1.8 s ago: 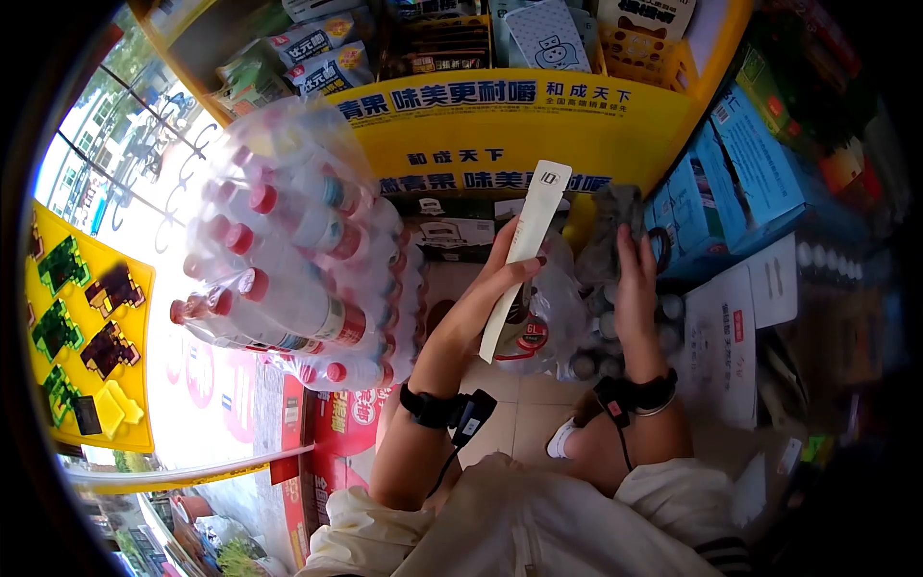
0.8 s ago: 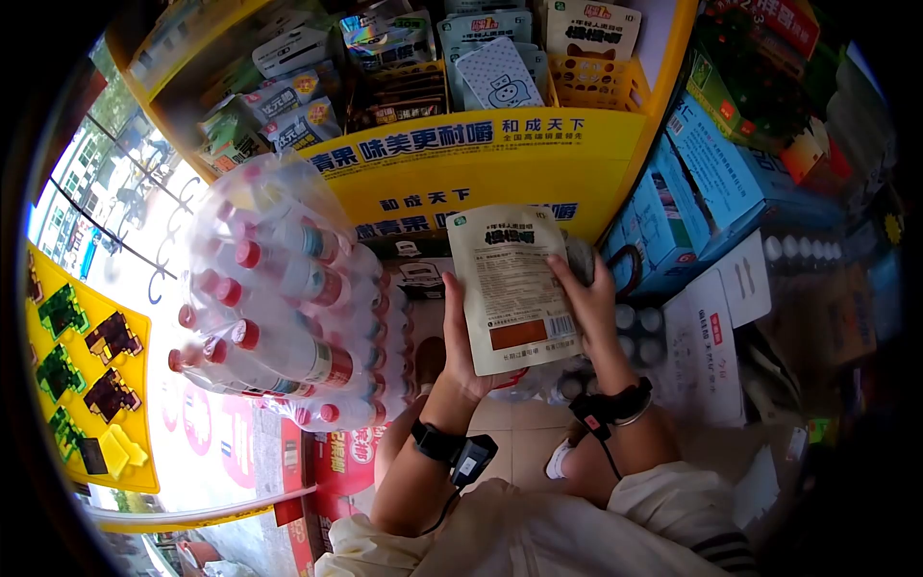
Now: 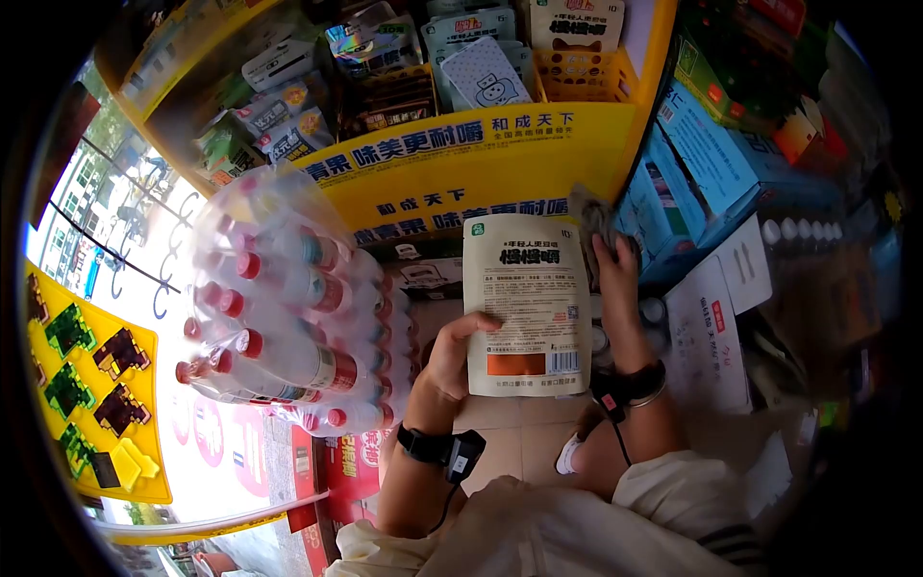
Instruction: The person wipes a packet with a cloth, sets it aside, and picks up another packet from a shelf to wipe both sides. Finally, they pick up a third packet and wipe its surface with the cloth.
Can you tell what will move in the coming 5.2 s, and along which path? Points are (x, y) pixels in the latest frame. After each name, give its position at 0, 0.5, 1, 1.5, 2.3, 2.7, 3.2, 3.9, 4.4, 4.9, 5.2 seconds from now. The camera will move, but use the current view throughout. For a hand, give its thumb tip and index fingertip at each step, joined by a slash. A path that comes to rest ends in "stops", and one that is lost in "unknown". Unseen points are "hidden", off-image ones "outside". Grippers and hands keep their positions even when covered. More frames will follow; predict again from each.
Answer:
cream snack packet with cat picture: (526, 304) (522, 317) (507, 302) (474, 287) (438, 280) (479, 227) (549, 29) (578, 70) stops
gray cloth: (593, 226) (486, 290) (544, 242) (476, 299) (525, 297) (535, 346) (600, 281) (623, 273) (620, 275) (595, 298) (590, 275)
left hand: (493, 319)/(520, 303) (516, 340)/(525, 335) (488, 285)/(513, 288) (439, 268)/(485, 265) (406, 272)/(434, 252) (464, 302)/(411, 248) (588, 67)/(568, 40) (584, 66)/(556, 31) (609, 104)/(597, 96) (755, 193)/(762, 186) (786, 358)/(801, 350)
right hand: (595, 231)/(595, 221) (525, 299)/(514, 278) (551, 265)/(551, 245) (505, 321)/(494, 303) (507, 320)/(517, 262) (529, 314)/(521, 280) (595, 244)/(591, 241) (624, 236)/(612, 237) (622, 237)/(611, 237) (596, 241)/(589, 241) (589, 252)/(584, 250)

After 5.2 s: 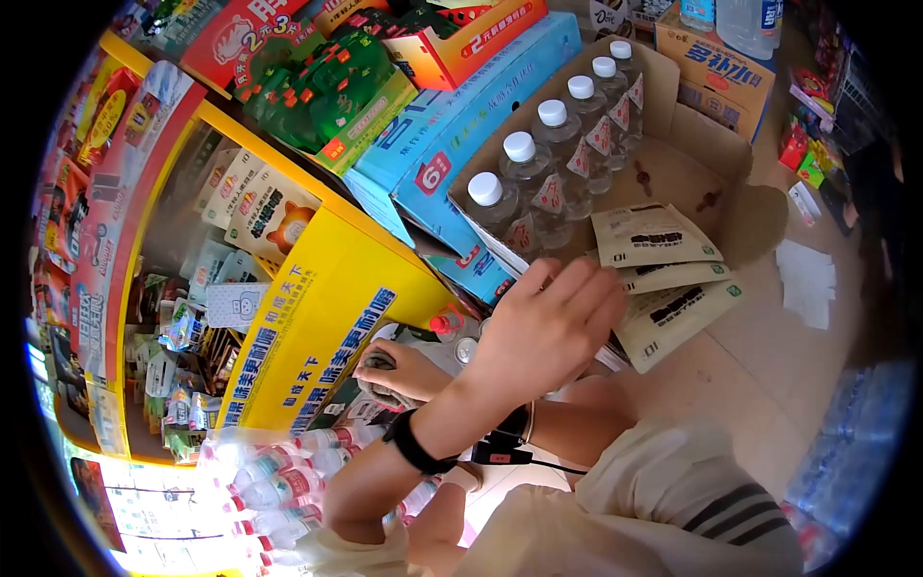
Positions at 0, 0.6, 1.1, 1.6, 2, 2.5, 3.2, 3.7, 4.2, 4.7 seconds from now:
cream snack packet with cat picture: (652, 235) (534, 292) (362, 417) (348, 441) (328, 457) (359, 446) (382, 447) (358, 449) (372, 435) (351, 441)
gray cloth: (381, 379) (380, 380) (380, 381) (367, 396) (360, 406) (307, 405) (310, 422) (346, 387) (325, 467) (345, 453)
left hand: (597, 316)/(610, 292) (418, 333)/(402, 323) (293, 418)/(296, 405) (276, 466)/(298, 419) (271, 468)/(286, 430) (299, 444)/(316, 420) (315, 440)/(320, 410) (289, 444)/(316, 412) (308, 430)/(328, 406) (300, 431)/(306, 413)
right hand: (358, 371)/(365, 364) (379, 353)/(376, 341) (357, 391)/(357, 378) (337, 410)/(342, 422) (338, 391)/(345, 385) (328, 419)/(300, 417) (333, 432)/(305, 429) (349, 390)/(330, 385) (348, 469)/(330, 475) (343, 468)/(335, 439)

